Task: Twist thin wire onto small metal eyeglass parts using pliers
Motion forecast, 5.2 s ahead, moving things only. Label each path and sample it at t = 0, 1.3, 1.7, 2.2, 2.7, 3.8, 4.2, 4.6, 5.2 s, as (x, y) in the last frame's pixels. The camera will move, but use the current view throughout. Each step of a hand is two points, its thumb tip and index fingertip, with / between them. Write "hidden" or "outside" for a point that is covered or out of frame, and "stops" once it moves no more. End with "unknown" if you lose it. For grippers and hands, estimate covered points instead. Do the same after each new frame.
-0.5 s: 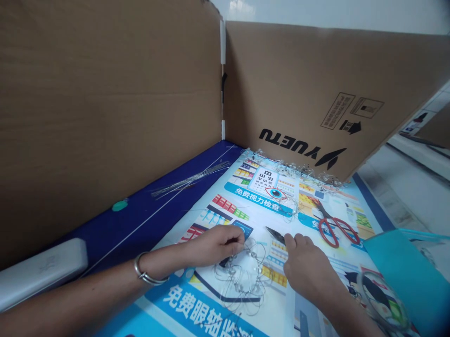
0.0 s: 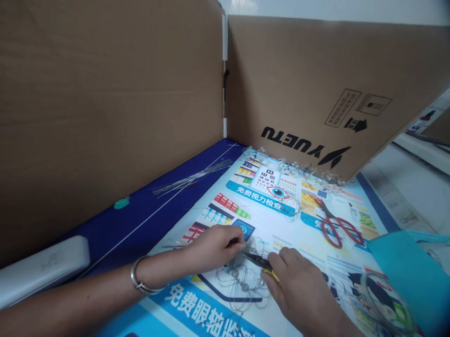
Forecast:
right hand: (268, 273)/(270, 268) (265, 275)/(268, 273) (267, 277)/(269, 273) (266, 276)/(270, 277) (267, 275)/(271, 277) (266, 277)/(270, 278) (266, 278)/(270, 278) (268, 281)/(270, 275) (268, 279)/(273, 279)

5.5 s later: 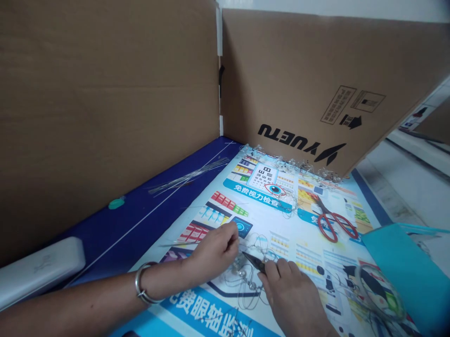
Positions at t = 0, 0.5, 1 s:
left hand: (233, 240)/(233, 244) (231, 238)/(233, 242) (236, 241)/(245, 243)

